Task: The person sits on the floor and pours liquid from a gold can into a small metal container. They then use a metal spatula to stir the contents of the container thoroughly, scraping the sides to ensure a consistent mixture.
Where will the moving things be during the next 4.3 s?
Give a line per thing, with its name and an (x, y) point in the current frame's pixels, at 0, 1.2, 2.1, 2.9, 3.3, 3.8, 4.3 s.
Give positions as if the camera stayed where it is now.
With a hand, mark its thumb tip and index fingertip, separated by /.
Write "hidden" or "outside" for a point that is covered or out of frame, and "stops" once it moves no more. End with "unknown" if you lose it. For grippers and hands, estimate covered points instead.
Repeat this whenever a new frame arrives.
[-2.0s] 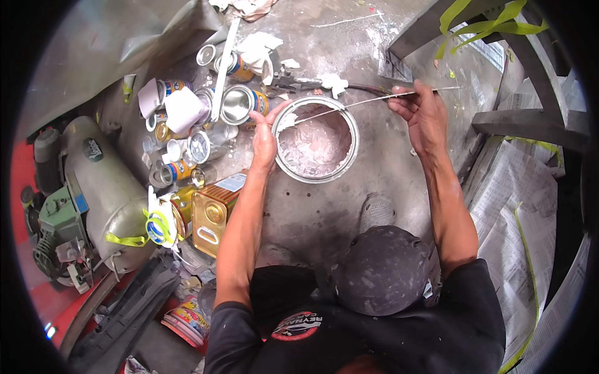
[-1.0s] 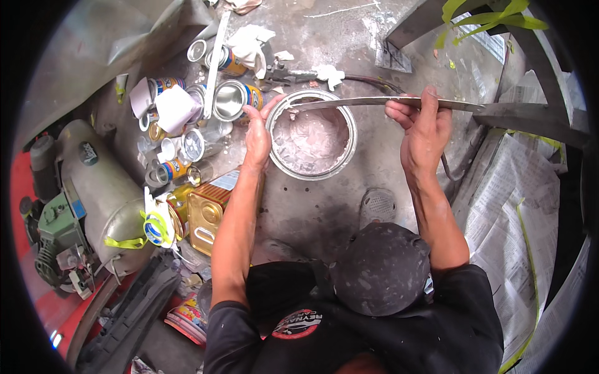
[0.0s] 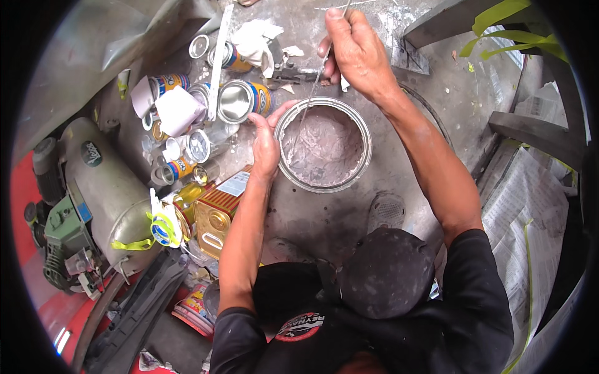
long flat metal spatula: (318, 79) (298, 64) (222, 97) (239, 172) (233, 166) (279, 179) (363, 154)
open metal can of pinkish-grey paste: (323, 145) (330, 148) (328, 157) (330, 146) (334, 146) (333, 143) (339, 139)
left hand: (249, 111)/(291, 102) (257, 166)/(278, 135) (249, 149)/(281, 122) (257, 140)/(295, 113) (267, 135)/(302, 114) (272, 134)/(304, 112) (263, 139)/(305, 109)
right hand: (324, 11)/(324, 27) (285, 16)/(294, 42) (204, 110)/(232, 107) (187, 147)/(248, 167) (202, 165)/(262, 179) (272, 220)/(307, 196) (363, 157)/(358, 139)

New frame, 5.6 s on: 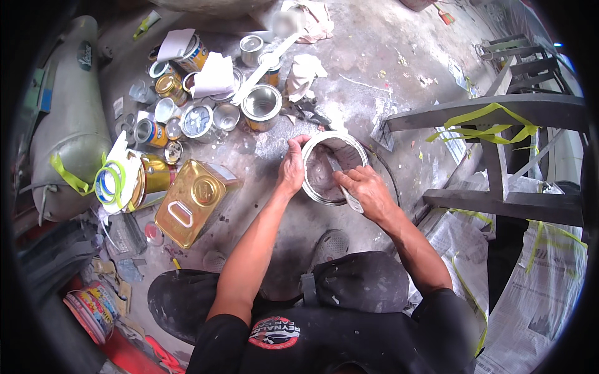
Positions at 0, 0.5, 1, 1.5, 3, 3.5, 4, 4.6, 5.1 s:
long flat metal spatula: (343, 182) (348, 194) (366, 173) (362, 168) (338, 199) (350, 169) (365, 189) (356, 181) (348, 191)
left hand: (289, 138)/(310, 139) (281, 136)/(303, 137) (280, 134)/(300, 137) (277, 126)/(290, 134) (285, 130)/(306, 137) (296, 131)/(312, 136) (295, 132)/(311, 137) (305, 132)/(318, 140) (305, 133)/(318, 140)
right hand: (349, 189)/(339, 172) (348, 191)/(332, 176) (351, 171)/(359, 167) (355, 169)/(354, 165) (337, 202)/(327, 193) (350, 165)/(349, 161) (361, 187)/(358, 181) (364, 178)/(361, 176) (352, 197)/(349, 187)

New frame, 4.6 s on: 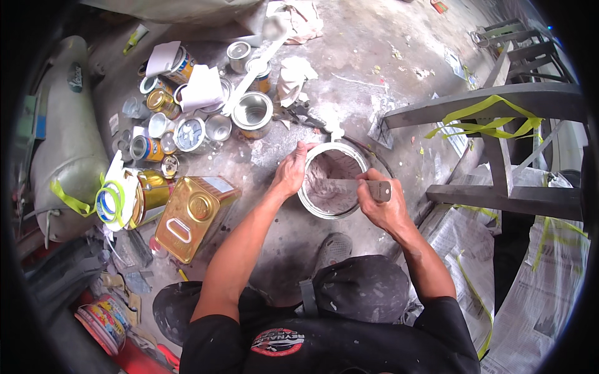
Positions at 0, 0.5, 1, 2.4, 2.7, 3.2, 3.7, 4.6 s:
long flat metal spatula: (354, 189) (346, 200) (343, 194) (327, 176) (342, 165) (356, 156) (361, 180) (352, 169)
open metal can of pinkish-grey paste: (333, 180) (333, 180) (335, 180) (313, 195) (332, 174) stops
left hand: (300, 141)/(315, 146) (300, 141)/(315, 146) (303, 142)/(317, 148) (317, 221)/(276, 203) (307, 194)/(287, 172) (301, 129)/(314, 139) stops
right hand: (362, 185)/(360, 183) (351, 206)/(347, 196) (346, 209)/(346, 199) (315, 176)/(327, 177) (339, 170)/(336, 160) (352, 134)/(337, 151) (384, 156)/(366, 183) (345, 162)/(344, 179)

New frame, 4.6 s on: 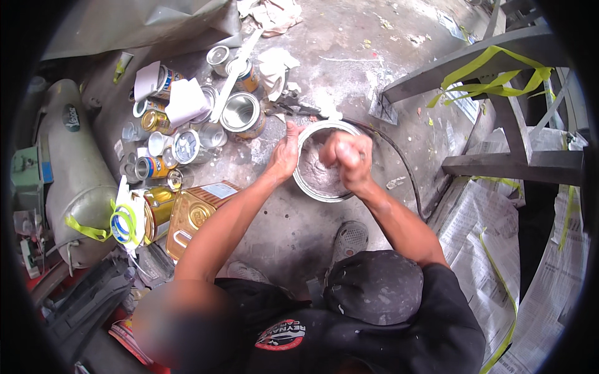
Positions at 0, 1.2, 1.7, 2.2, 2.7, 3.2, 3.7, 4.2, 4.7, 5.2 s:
long flat metal spatula: (343, 155) (359, 169) (369, 138) (354, 155) (364, 152) (381, 152) (354, 145) (366, 157) (365, 150) (359, 159)
right hand: (332, 150)/(338, 167) (358, 172)/(371, 184) (339, 120)/(349, 148) (341, 132)/(343, 157) (388, 121)/(373, 151) (346, 132)/(348, 156) (325, 132)/(338, 152) (357, 147)/(368, 166) (346, 133)/(348, 149) (379, 133)/(358, 155)

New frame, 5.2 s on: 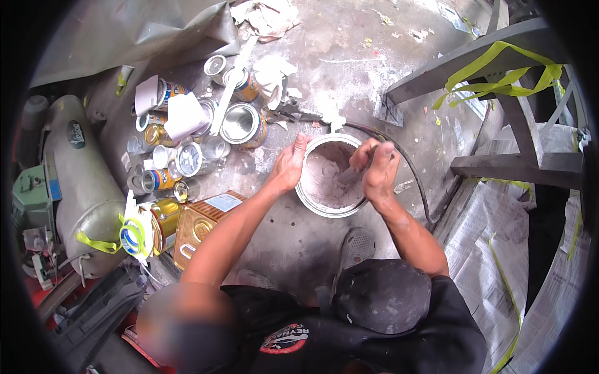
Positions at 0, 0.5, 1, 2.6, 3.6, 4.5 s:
long flat metal spatula: (359, 168) (355, 152) (359, 171) (368, 174) (382, 166) (385, 156)
open metal can of pinkish-grey paste: (334, 175) (333, 174) (334, 173) (334, 172) (325, 174) (350, 157)
left hand: (299, 131)/(312, 140) (297, 133)/(310, 141) (299, 131)/(310, 139) (300, 133)/(309, 139) (285, 144)/(300, 142) (296, 133)/(311, 124)
right hand: (379, 141)/(360, 163) (370, 148)/(347, 156) (387, 164)/(364, 177) (361, 159)/(368, 184) (361, 149)/(362, 171) (382, 135)/(371, 156)

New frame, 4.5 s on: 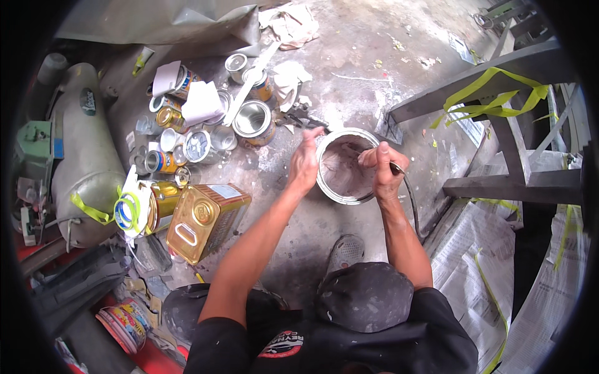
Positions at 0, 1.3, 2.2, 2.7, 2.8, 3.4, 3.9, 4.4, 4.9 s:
long flat metal spatula: (382, 164) (364, 179) (373, 190) (377, 188) (371, 183) (378, 166) (378, 169) (363, 180) (384, 165)
open metal can of pinkish-grey paste: (349, 165) (351, 179) (349, 180) (349, 179) (349, 180) (351, 181) (346, 180) stops
left hand: (303, 136)/(316, 132) (304, 152)/(322, 152) (306, 153)/(321, 153) (307, 151)/(322, 152) (308, 152)/(322, 152) (308, 153)/(324, 153) (303, 154)/(318, 153) (305, 153)/(318, 153) (308, 154)/(318, 152)
right hand: (381, 144)/(369, 164) (349, 171)/(355, 188) (375, 179)/(379, 196) (364, 178)/(369, 195) (371, 170)/(372, 189) (384, 150)/(378, 171) (416, 144)/(392, 162) (362, 156)/(358, 177) (395, 144)/(381, 163)

